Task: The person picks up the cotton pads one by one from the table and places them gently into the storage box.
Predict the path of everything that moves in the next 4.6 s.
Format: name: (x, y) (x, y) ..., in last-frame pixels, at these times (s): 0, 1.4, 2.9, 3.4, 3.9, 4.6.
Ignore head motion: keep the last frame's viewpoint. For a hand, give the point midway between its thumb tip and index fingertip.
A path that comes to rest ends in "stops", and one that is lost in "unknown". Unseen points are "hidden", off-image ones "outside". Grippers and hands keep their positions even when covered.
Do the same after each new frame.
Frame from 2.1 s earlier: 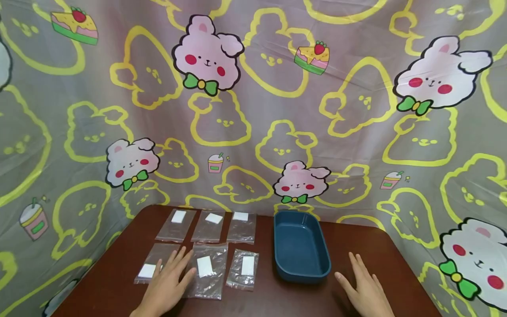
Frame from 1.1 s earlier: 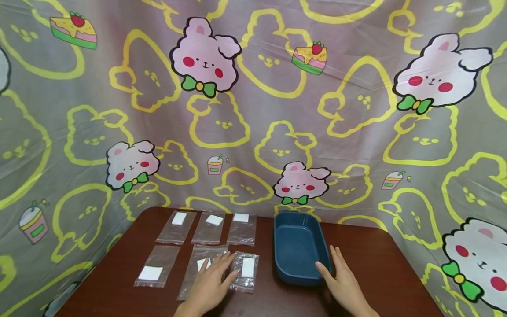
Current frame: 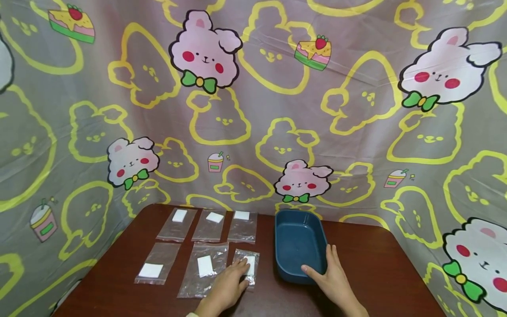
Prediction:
small clear bag with cotton pad: (248, 267) (248, 270) (249, 248) (252, 244) (262, 244) (287, 243)
left hand: (249, 275) (248, 276) (252, 251) (254, 246) (265, 245) (289, 244)

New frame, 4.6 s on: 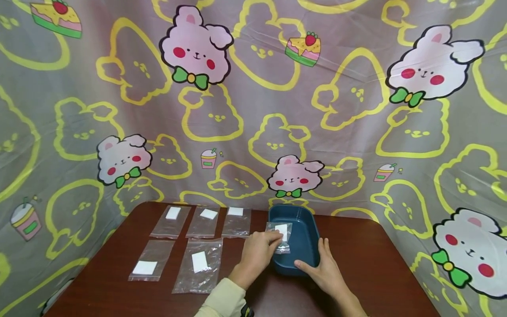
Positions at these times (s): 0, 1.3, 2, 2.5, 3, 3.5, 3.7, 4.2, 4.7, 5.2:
small clear bag with cotton pad: (280, 237) (291, 240) (285, 251) stops
left hand: (282, 238) (295, 240) (293, 240) (281, 242) (257, 241) (225, 239) (214, 240) (210, 243) (214, 246) (215, 254)

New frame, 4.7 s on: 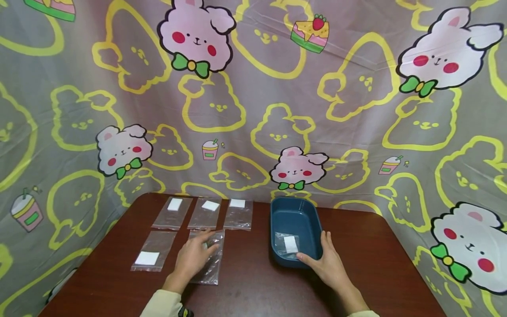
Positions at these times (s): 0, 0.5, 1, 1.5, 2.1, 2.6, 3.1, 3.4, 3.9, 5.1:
large clear bag with cotton pad: (206, 258) (206, 258) (206, 258) (206, 256) (207, 254) (207, 253) (208, 251) (209, 250) (210, 242) (215, 234)
left hand: (216, 239) (217, 246) (215, 249) (213, 250) (212, 249) (213, 248) (212, 244) (211, 242) (211, 233) (213, 222)

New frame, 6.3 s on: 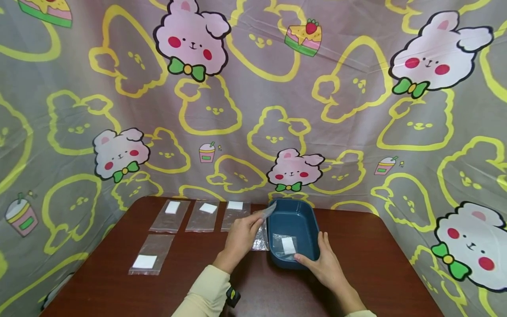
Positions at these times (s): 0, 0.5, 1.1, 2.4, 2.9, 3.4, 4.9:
large clear bag with cotton pad: (261, 228) (283, 227) (290, 229) (294, 232) (294, 234) stops
left hand: (264, 217) (287, 216) (295, 215) (299, 217) (294, 217) (284, 218) (193, 228)

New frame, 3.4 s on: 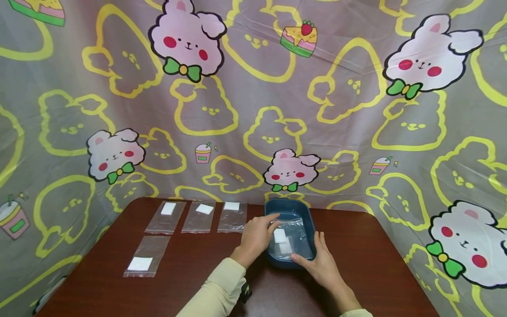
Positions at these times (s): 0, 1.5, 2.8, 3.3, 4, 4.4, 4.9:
left hand: (280, 218) (190, 229) (157, 246) (152, 252) stops

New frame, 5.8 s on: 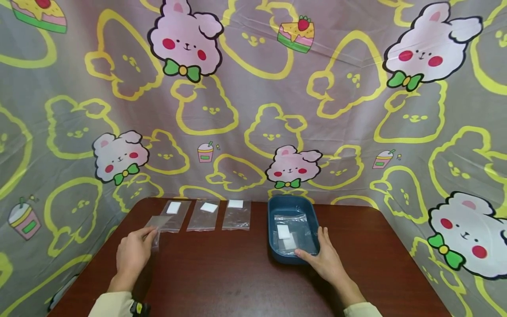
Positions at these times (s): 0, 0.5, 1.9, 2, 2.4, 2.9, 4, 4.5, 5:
narrow clear bag with cotton pad: (156, 231) (156, 226) (208, 222) (215, 222) (241, 219) (273, 216) (296, 221) (299, 223) (300, 229)
left hand: (153, 231) (153, 225) (210, 222) (216, 222) (243, 219) (274, 218) (297, 217) (299, 221) (300, 223)

